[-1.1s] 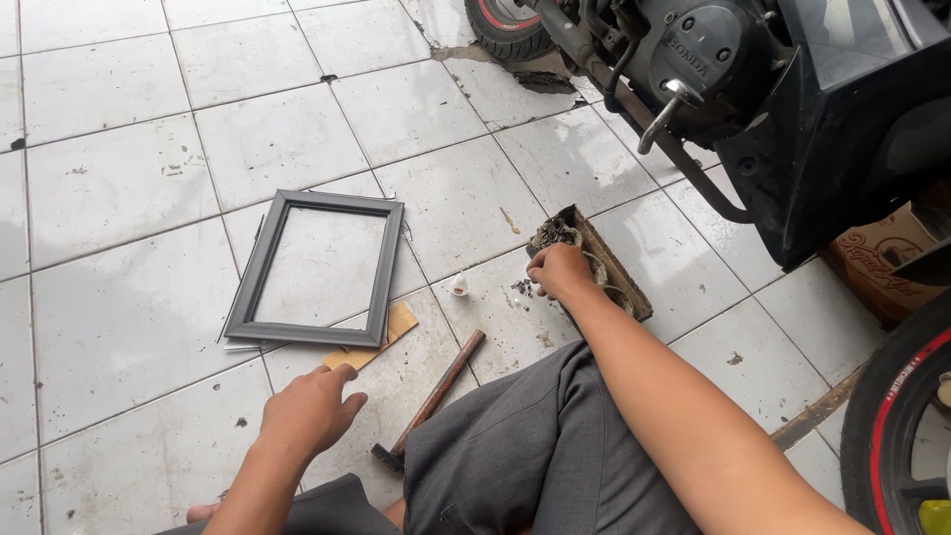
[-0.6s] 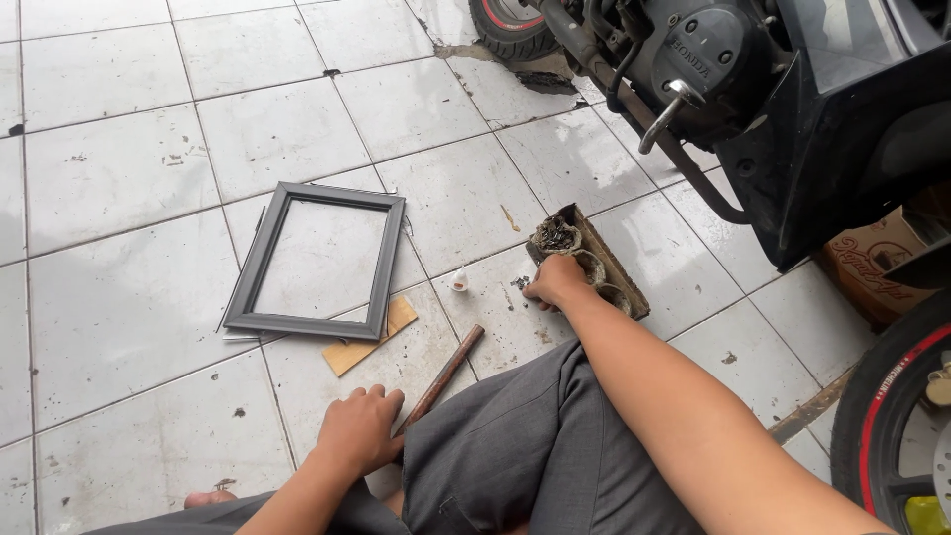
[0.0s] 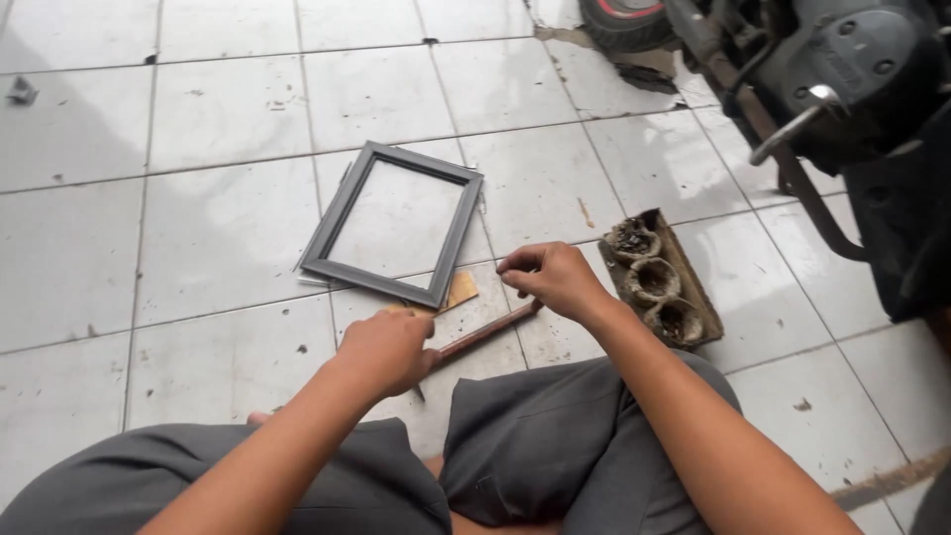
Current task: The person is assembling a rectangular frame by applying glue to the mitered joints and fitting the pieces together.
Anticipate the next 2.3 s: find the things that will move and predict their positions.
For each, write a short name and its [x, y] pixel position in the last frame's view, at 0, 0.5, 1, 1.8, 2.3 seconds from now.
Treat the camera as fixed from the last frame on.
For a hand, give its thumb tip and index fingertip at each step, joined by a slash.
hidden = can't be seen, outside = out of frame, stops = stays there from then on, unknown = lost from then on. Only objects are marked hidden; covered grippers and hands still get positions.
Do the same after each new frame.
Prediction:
hammer with wooden handle: [471, 340] [453, 349] [453, 349] [457, 346] [463, 299]
left hand: [432, 353]/[422, 339] [425, 350]/[424, 308] [423, 355]/[427, 314] [400, 319]/[392, 323] [416, 358]/[429, 316]
right hand: [510, 280]/[503, 273] [440, 275]/[427, 265] [433, 292]/[415, 266] [442, 366]/[444, 349] [457, 312]/[455, 297]

